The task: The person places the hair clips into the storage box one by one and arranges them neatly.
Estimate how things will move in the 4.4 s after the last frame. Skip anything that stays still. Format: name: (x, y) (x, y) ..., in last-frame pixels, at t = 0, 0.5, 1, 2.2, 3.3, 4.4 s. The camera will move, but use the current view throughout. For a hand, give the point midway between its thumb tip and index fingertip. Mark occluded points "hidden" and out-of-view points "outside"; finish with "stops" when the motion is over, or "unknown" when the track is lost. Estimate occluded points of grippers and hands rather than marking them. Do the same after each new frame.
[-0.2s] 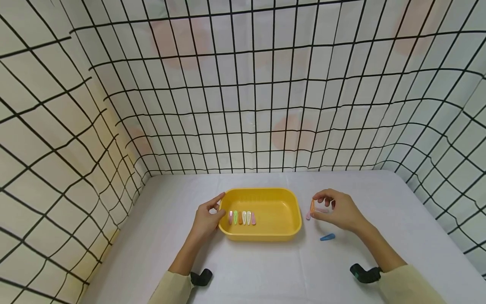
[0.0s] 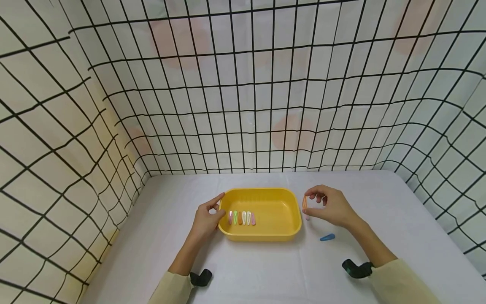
orange hair clip: (305, 203) (282, 201) (265, 201) (258, 218) stops
right hand: (308, 203) (286, 199) (268, 200) (261, 219) (263, 207) (316, 198)

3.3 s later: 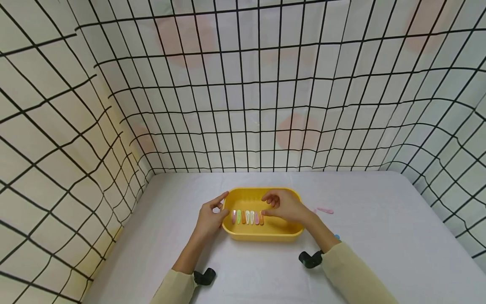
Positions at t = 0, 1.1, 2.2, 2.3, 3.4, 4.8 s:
right hand: (267, 207) (321, 198) (335, 207) (335, 206) (328, 212) (326, 213)

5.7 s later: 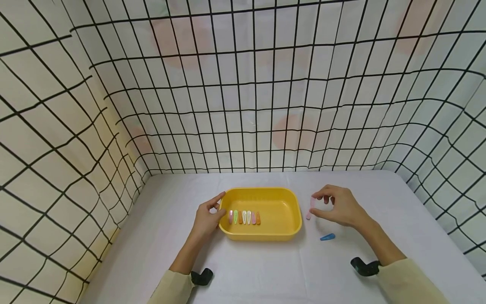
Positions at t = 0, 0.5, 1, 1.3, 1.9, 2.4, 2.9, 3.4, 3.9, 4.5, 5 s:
pink hair clip: (312, 203) (295, 200) (271, 203) (261, 208) (260, 213) (262, 217) stops
right hand: (314, 205) (296, 201) (273, 206) (264, 210) (264, 214) (265, 217) (265, 215) (278, 204) (300, 199) (313, 208) (313, 213)

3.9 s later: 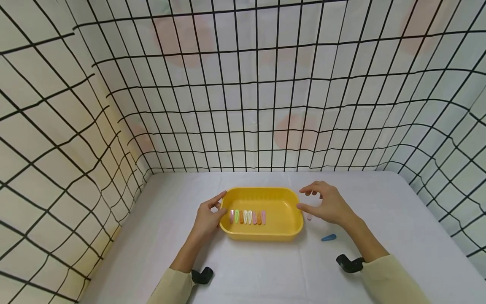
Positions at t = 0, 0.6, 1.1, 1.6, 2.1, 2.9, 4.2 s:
pink hair clip: (310, 217) (310, 217) (311, 214) (310, 213) (311, 214) (308, 205) (264, 209)
right hand: (301, 200) (314, 208) (315, 214) (314, 214) (313, 215) (312, 207) (268, 210)

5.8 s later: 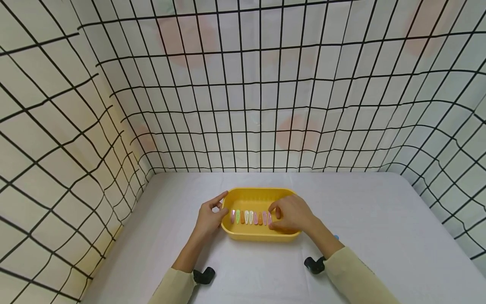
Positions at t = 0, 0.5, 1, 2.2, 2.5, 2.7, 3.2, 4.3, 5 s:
blue hair clip: (336, 237) (336, 237) (336, 237) (336, 237) (336, 237) (333, 239) (332, 238) (332, 239) (324, 215)
right hand: (273, 219) (274, 211) (290, 207) (335, 232) (339, 236) (339, 235) (333, 237) (332, 239) (326, 216)

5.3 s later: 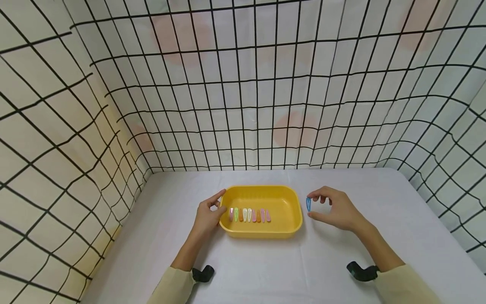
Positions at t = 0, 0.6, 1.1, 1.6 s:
blue hair clip: (308, 204) (283, 201) (271, 204) (273, 213)
right hand: (311, 206) (286, 203) (275, 206) (276, 214)

